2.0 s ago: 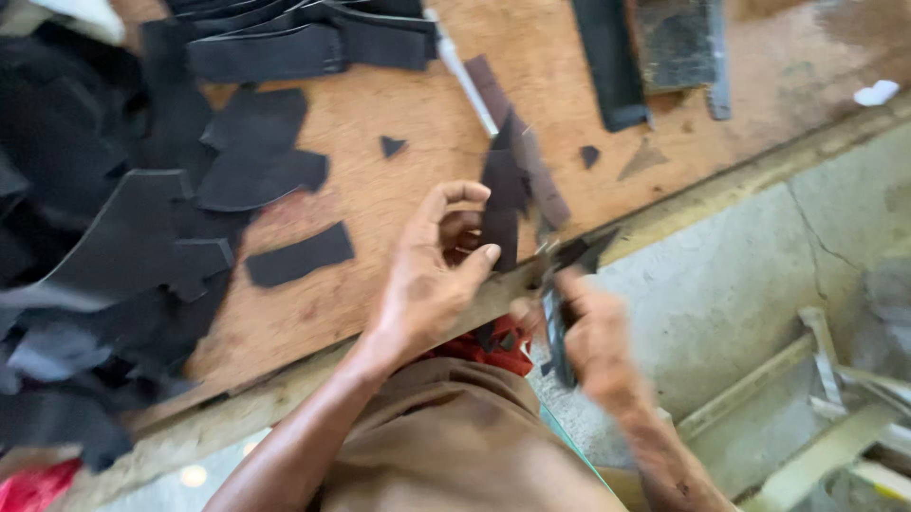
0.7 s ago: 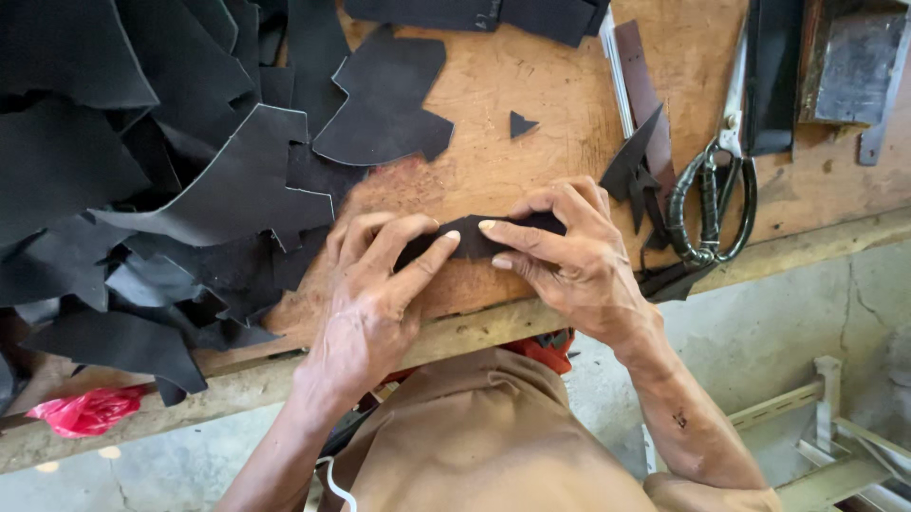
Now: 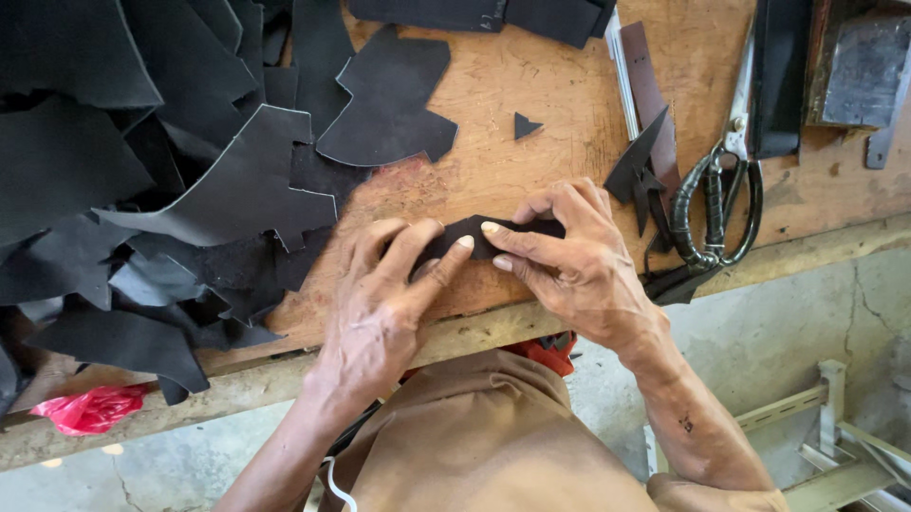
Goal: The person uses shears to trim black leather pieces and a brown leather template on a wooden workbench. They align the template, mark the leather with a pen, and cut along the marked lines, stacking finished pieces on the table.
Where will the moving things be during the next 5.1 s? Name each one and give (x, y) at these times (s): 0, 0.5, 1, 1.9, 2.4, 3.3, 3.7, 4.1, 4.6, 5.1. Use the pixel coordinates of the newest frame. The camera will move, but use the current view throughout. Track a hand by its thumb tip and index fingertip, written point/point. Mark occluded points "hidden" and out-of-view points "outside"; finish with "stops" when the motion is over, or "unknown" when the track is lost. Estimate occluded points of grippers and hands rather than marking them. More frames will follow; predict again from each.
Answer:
short black leather strip: (438, 245) (417, 231) (446, 266) (474, 363) outside outside outside outside outside (532, 360)
short black leather strip: (521, 232) (578, 250) (578, 250) (578, 250) (615, 311) (569, 280) (569, 280) (569, 280) (569, 280) (566, 244)
white pen: (623, 78) (623, 78) (623, 78) (623, 78) (623, 78) (889, 81) outside stops
long curved black leather piece: (245, 188) (245, 188) (245, 188) (245, 188) (245, 188) (138, 295) (144, 341) stops
left hand: (430, 290)/(467, 240) (427, 300)/(469, 235) (488, 296)/(491, 219) (493, 342)/(522, 261) (502, 256)/(506, 176) (409, 171)/(373, 41) (492, 150)/outside (529, 123)/(539, 5) (453, 257)/(451, 229) (467, 258)/(479, 252)
right hand: (500, 267)/(489, 232) (638, 185)/(623, 182) (590, 303)/(580, 297) (652, 191)/(650, 173) (634, 318)/(649, 275) (776, 125)/(808, 91) (633, 57)/outside (657, 30)/outside (631, 251)/(641, 207) (580, 259)/(598, 234)

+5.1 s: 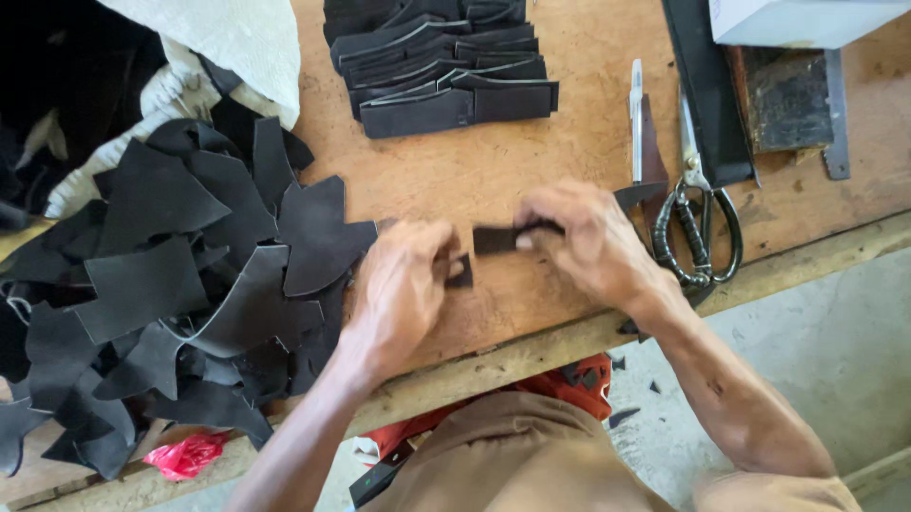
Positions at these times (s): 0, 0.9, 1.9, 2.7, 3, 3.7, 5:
black-handled shears: (693, 175) (693, 175) (693, 175) (693, 175) (693, 175) (693, 175) (666, 226)
short black leather strip: (453, 272) (427, 97) (439, 106) (382, 148) stops
short black leather strip: (512, 236) (534, 81) (539, 94) (468, 130) stops
left hand: (444, 258)/(448, 249) (423, 153)/(358, 68) (514, 187)/(498, 114) (517, 188)/(492, 121) (513, 180)/(486, 112) (560, 313)/(539, 248) (597, 344)/(610, 283)
right hand: (524, 244)/(529, 222) (575, 122)/(632, 38) (531, 175)/(516, 118) outside outside outside (683, 282)/(695, 245)

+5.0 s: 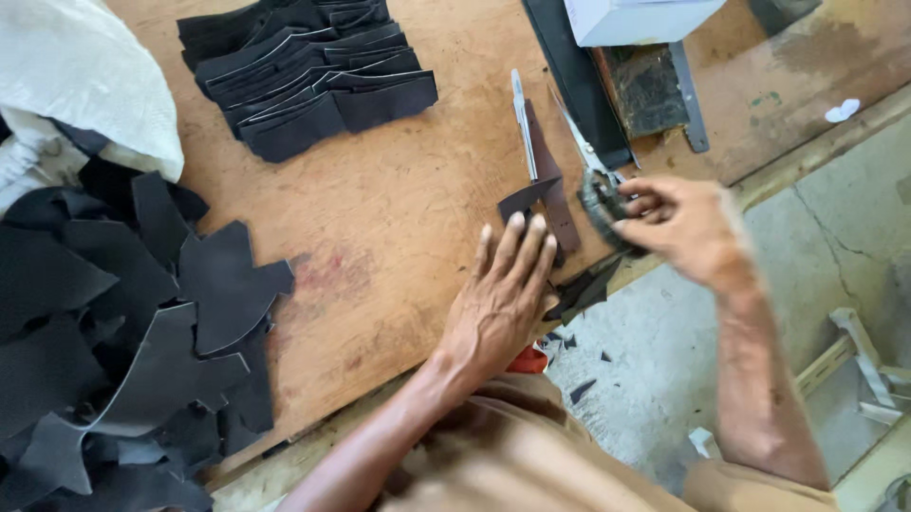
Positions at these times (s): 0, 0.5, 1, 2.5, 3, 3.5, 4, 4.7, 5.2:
black-handled shears: (595, 168) (530, 93) (508, 81) stops
ragged stepped black leather piece: hidden hidden hidden outside outside (33, 273) (74, 310) (273, 324) (303, 331)
long curved black leather piece: (164, 377) (164, 377) (164, 377) (164, 377) (104, 488) (183, 431) (152, 413) stops
left hand: (553, 298)/(553, 235) (550, 322)/(551, 266) (519, 285)/(507, 230) (239, 403)/(180, 376) (105, 507)/(41, 499) (162, 491)/(111, 472) outside (252, 357)/(251, 342) (289, 297)/(277, 273)
right hand: (622, 220)/(627, 182) (583, 146)/(586, 114) (618, 267)/(594, 252) (371, 317)/(352, 302) (88, 329)/(55, 244) (107, 225)/(63, 199) (131, 237)/(64, 205) (362, 286)/(352, 268) (400, 405)/(392, 371)

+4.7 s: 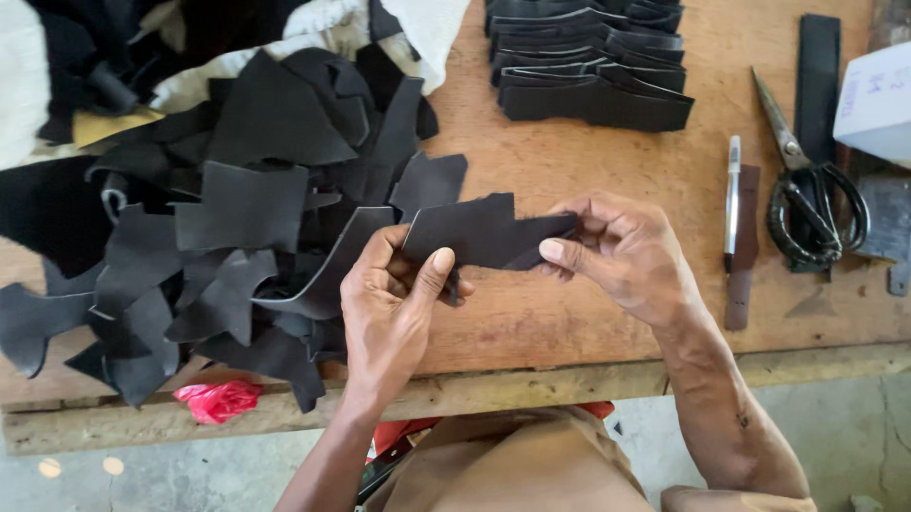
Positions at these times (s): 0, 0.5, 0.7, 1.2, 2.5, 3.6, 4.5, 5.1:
black-handled shears: (793, 154) (793, 154) (793, 154) (793, 154) (793, 154) (793, 154) (793, 154) (742, 190)
brown leather template: (744, 245) (744, 245) (744, 245) (744, 245) (535, 256) (522, 245) (550, 214) (550, 214)
ragged stepped black leather piece: (484, 235) (501, 256) (510, 240) (479, 234) (477, 256) (480, 254) (522, 249) (484, 268)
left hand: (448, 251)/(442, 237) (489, 219)/(493, 193) (492, 231)/(522, 222) (450, 214)/(463, 177) (435, 276)/(424, 209) (442, 275)/(427, 208) (519, 271)/(522, 224) (507, 248)/(511, 241)
right hand: (550, 248)/(547, 227) (518, 366)/(513, 333) (546, 312)/(551, 295) (643, 267)/(675, 256) (577, 304)/(564, 269) (563, 287)/(545, 256) (652, 223)/(650, 218) (734, 217)/(754, 201)

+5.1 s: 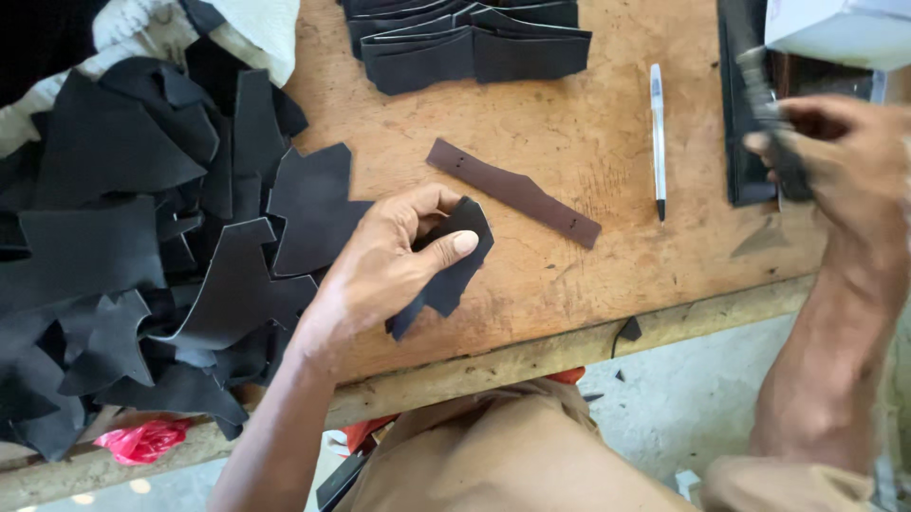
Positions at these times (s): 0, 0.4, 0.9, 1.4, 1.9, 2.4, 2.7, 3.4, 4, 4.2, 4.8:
black-handled shears: (762, 97) (580, 312) (536, 331) (534, 328) (526, 337) (600, 301) (557, 323) (533, 332) (750, 172) (758, 166) (782, 181)
brown leather template: (514, 191) (514, 191) (514, 191) (514, 191) (514, 191) (514, 191) (514, 191) (514, 191) (514, 191) (515, 181) (517, 169)
ragged stepped black leather piece: (453, 267) (461, 272) (463, 281) (462, 275) (462, 277) (468, 278) (476, 282) (470, 282) (459, 249) stops
left hand: (474, 240)/(479, 229) (485, 228)/(493, 217) (490, 234)/(493, 232) (490, 230)/(495, 234) (486, 234)/(491, 240) (487, 248)/(490, 245) (498, 243)/(505, 241) (492, 245)/(496, 252) (484, 183)/(491, 159) (453, 160)/(467, 146) (589, 316)/(609, 272)
right hand: (754, 131)/(777, 105) (584, 398)/(557, 354) (522, 401)/(543, 390) (516, 380)/(537, 389) (511, 379)/(535, 394) (565, 362)/(574, 364) (542, 386)/(556, 384) (519, 379)/(542, 389) (715, 241)/(747, 242) (741, 226)/(770, 220) (726, 226)/(777, 224)

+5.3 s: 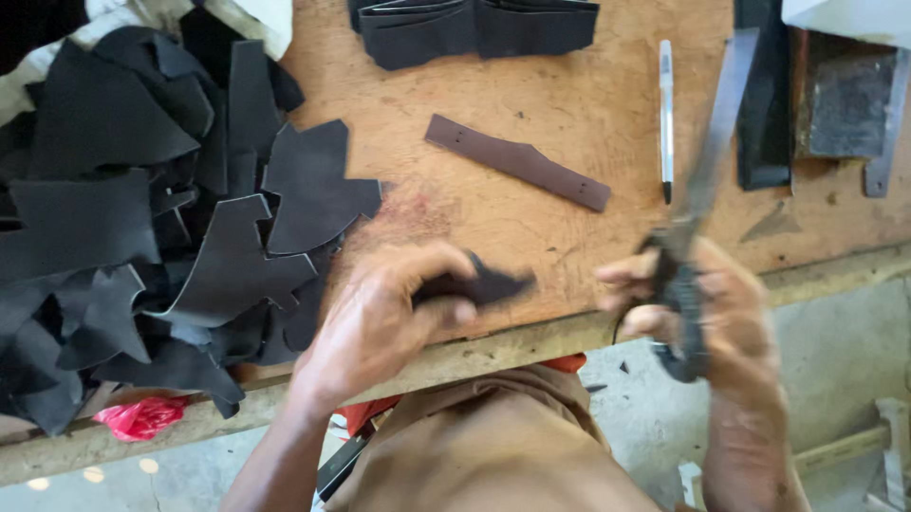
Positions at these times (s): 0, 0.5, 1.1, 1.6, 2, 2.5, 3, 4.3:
black-handled shears: (683, 235) (633, 219) (524, 348) (508, 322) (506, 328) (671, 219) (766, 122) (766, 122)
ragged stepped black leather piece: (477, 286) (482, 261) (381, 161) (396, 194) (398, 198) (383, 217) (389, 231) (473, 246)
left hand: (472, 316)/(467, 274) (492, 318)/(470, 232) (417, 216)/(388, 154) (441, 238)/(370, 182) (442, 238)/(378, 189) (397, 228)/(338, 180) (379, 255)/(315, 198) (471, 295)/(453, 244)
right hand: (640, 313)/(641, 264) (538, 274)/(574, 251) (535, 440)/(527, 405) (504, 400)/(531, 378) (499, 384)/(532, 391) (661, 300)/(688, 279) (661, 181)/(678, 162) (513, 275)/(525, 267)

